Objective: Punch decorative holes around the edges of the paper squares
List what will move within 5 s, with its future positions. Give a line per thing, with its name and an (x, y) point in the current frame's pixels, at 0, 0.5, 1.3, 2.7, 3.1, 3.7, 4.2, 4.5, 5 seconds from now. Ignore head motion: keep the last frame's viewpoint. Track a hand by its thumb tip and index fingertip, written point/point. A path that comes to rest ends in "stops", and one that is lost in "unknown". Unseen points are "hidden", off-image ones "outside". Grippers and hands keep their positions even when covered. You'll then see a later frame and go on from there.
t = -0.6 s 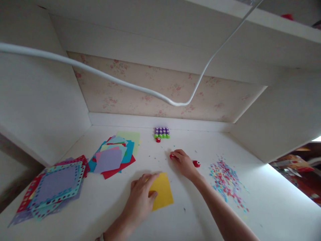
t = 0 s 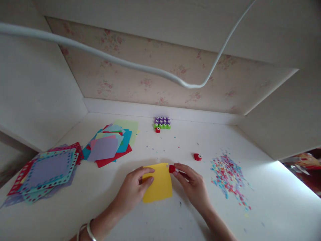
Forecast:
yellow paper square: (157, 183) (157, 183) (157, 184) (162, 186) stops
small red paper punch: (173, 169) (172, 169) (170, 171) (166, 173) (166, 173) (166, 174) (184, 173) (185, 171) (205, 158)
left hand: (153, 177)/(155, 172) (153, 177)/(156, 172) (153, 178)/(156, 173) (162, 199)/(162, 185) (161, 199)/(163, 185) (162, 200)/(163, 187) (158, 200)/(162, 188) (156, 199)/(163, 188) (156, 198)/(163, 187)
right hand: (176, 172)/(173, 168) (176, 172)/(172, 168) (174, 175)/(169, 170) (174, 182)/(165, 176) (174, 180)/(166, 170) (170, 177)/(166, 176) (188, 173)/(185, 168) (189, 173)/(186, 170) (209, 158)/(208, 155)

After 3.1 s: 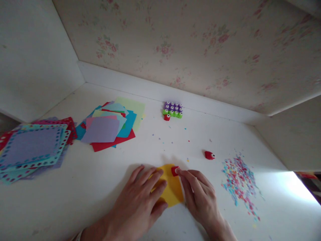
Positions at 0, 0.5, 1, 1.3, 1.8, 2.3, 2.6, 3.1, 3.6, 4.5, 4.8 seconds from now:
yellow paper square: (168, 186) (168, 189) (167, 190) (167, 189) (168, 188) (167, 189) (165, 189) (158, 189) (153, 190) (163, 187) (164, 191)
small red paper punch: (175, 171) (175, 173) (197, 173) (197, 171) (220, 158) (216, 158) stops
small red paper punch: (167, 117) (167, 117) (167, 117) (167, 117) (167, 117) (167, 117) (167, 117) (170, 121) (173, 138) (181, 167) (180, 169)
left hand: (167, 201)/(169, 185) (168, 203)/(170, 187) (163, 201)/(169, 189) (160, 199)/(169, 188) (160, 198)/(169, 187) (161, 196)/(168, 186) (156, 186)/(160, 170) (149, 185)/(158, 175) (142, 184)/(156, 166) (158, 183)/(162, 164) (160, 187)/(165, 167)
right hand: (184, 182)/(177, 170) (181, 178)/(175, 175) (202, 176)/(198, 169) (203, 176)/(198, 171) (227, 160)/(223, 156) (228, 158)/(224, 153) (186, 135)/(180, 127) (172, 125)/(168, 119) (174, 139)/(171, 136) (186, 173)/(183, 167) (185, 175)/(182, 169)

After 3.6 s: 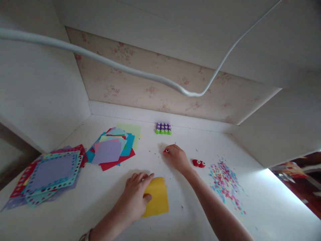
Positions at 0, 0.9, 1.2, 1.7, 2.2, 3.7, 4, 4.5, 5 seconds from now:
yellow paper square: (154, 197) (161, 190) (162, 193) stops
small red paper punch: (166, 152) (175, 174) (173, 175) (173, 175) (172, 176) (168, 179) stops
left hand: (145, 194)/(154, 176) (157, 187)/(159, 172) (159, 189)/(161, 174) (159, 191)/(162, 177) (158, 191)/(161, 176) (164, 205)/(165, 192) stops
right hand: (167, 152)/(164, 150) (178, 177)/(175, 172) (176, 178)/(174, 174) (175, 178)/(173, 174) (175, 179)/(172, 176) (175, 189)/(167, 180) (176, 186)/(168, 180) stops

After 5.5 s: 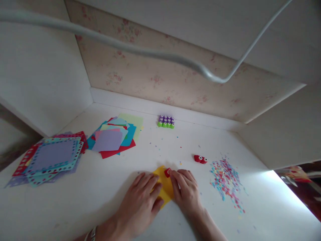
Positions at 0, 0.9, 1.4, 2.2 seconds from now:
small red paper punch: (168, 173) (213, 164) (209, 161) (207, 160)
left hand: (162, 197)/(164, 186) (156, 188)/(160, 178) (156, 187)/(160, 178) (152, 179)/(156, 167)
right hand: (173, 177)/(169, 173) (218, 166)/(216, 163) (210, 160)/(208, 158) (175, 130)/(173, 124)

